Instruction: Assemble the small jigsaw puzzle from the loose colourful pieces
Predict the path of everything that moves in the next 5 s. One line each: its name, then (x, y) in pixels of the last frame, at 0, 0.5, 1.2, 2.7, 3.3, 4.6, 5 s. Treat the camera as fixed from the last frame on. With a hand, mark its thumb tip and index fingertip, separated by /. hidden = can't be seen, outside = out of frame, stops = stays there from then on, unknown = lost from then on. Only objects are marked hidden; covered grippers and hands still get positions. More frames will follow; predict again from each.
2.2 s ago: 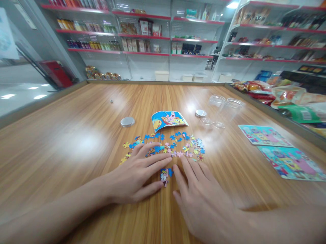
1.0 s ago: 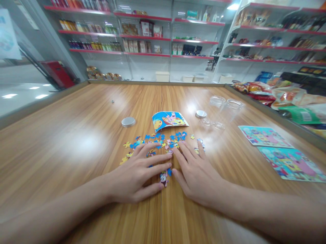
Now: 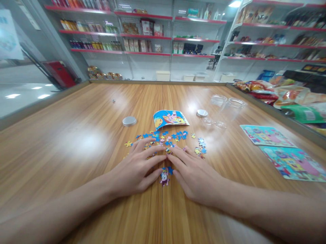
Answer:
left hand: (159, 169)/(169, 159) (159, 168)/(169, 156) (160, 173)/(170, 169) (157, 158)/(159, 142) (158, 163)/(163, 143) (144, 156)/(159, 146) (153, 158)/(160, 151)
right hand: (177, 171)/(166, 160) (177, 169)/(174, 159) (179, 166)/(180, 171) (168, 182)/(160, 155) (170, 172)/(164, 154) (172, 172)/(167, 162) (173, 170)/(168, 157)

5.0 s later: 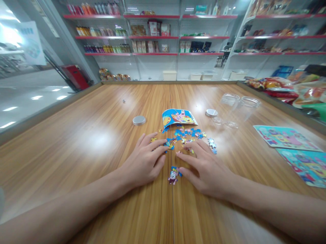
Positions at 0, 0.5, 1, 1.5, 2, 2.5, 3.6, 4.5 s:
partly assembled puzzle section: (175, 175) (179, 173) (176, 169) (175, 164) (174, 162) (174, 162) (178, 163) (178, 163)
pink puzzle piece: (179, 153) (177, 155) (177, 156) (180, 157) (181, 156) (185, 164) (185, 169) (181, 167)
left hand: (162, 156)/(169, 150) (166, 181)/(180, 185) (172, 194)/(177, 188) (169, 182)/(175, 175) (169, 176)/(175, 174) (169, 176)/(175, 174) (171, 179)/(179, 176) (172, 180)/(179, 177)
right hand: (182, 169)/(177, 156) (187, 162)/(181, 159) (188, 164)/(180, 158) (185, 163)/(186, 160) (185, 158)/(185, 159) (188, 165)/(188, 165) (192, 168)/(190, 170) (187, 168)/(189, 172)

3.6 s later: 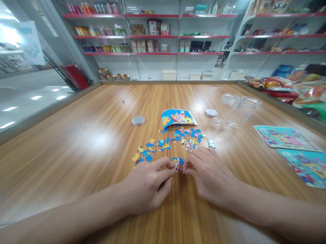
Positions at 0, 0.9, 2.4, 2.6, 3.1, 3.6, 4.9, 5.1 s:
partly assembled puzzle section: (177, 163) (178, 164) (178, 171) (176, 171) (172, 169) (174, 168) stops
pink puzzle piece: (184, 169) (181, 168) (183, 154) stops
left hand: (170, 180)/(179, 177) (171, 181)/(178, 178) (162, 164)/(165, 161) (157, 167)/(153, 169) (161, 168)/(168, 159) (165, 175)/(173, 174) (164, 184)/(171, 177) (165, 182)/(171, 176)
right hand: (192, 169)/(189, 171) (187, 169)/(188, 173) (191, 161)/(184, 158) (188, 170)/(180, 169) (190, 173)/(175, 165) (189, 171)/(177, 166) (190, 170)/(182, 171) (190, 175)/(187, 179)

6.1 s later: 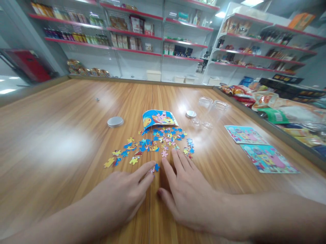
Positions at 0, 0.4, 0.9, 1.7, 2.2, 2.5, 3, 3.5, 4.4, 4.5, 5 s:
pink puzzle piece: (165, 154) (165, 154) (165, 154) (165, 154) (162, 156) (164, 157) (164, 166) (165, 171) (162, 174) stops
right hand: (161, 191)/(163, 160) (181, 140)/(180, 139) (181, 137)/(181, 140) (174, 143)/(171, 144) (168, 159)/(164, 159) (167, 158)/(167, 158) (171, 163)/(166, 167) (173, 169)/(167, 170) (168, 173)/(170, 175) stops

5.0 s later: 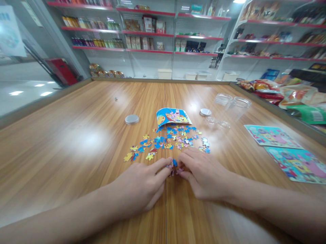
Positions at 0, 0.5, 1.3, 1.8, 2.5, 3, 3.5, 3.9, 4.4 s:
pink puzzle piece: (179, 171) (177, 171) (177, 173) (180, 173) (183, 169) (182, 172) (179, 174) (179, 176) (185, 155)
left hand: (162, 181)/(173, 171) (162, 181)/(171, 173) (162, 181)/(172, 171) (161, 180)/(172, 171) (162, 182)/(174, 169) (162, 180)/(175, 170) (163, 178)/(174, 163) (162, 182)/(177, 170) (162, 180)/(177, 170)
right hand: (184, 172)/(184, 172) (180, 168)/(182, 170) (182, 174)/(183, 171) (183, 173)/(184, 174) (192, 169)/(186, 169) (187, 170)/(187, 172) (185, 173)/(182, 173) (189, 178)/(186, 182) (189, 143)/(186, 143)

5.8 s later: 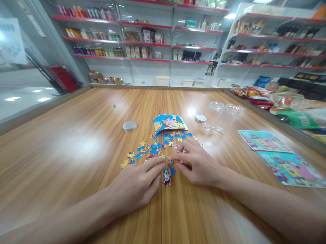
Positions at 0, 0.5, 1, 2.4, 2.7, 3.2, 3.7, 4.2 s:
pink and yellow puzzle piece: (171, 162) (172, 161) (174, 170) (170, 175) (174, 156) (172, 153) stops
left hand: (158, 176)/(167, 166) (159, 182)/(172, 175) (159, 181)/(170, 172) (160, 182)/(170, 172) (160, 179)/(170, 172) (161, 180)/(170, 173) (160, 180)/(169, 175) (160, 181)/(172, 172)
right hand: (179, 163)/(173, 161) (175, 163)/(174, 160) (177, 170)/(176, 167) (178, 179)/(179, 183) (177, 166)/(176, 164) (180, 156)/(177, 147) (173, 167)/(169, 148) (177, 158)/(173, 150)

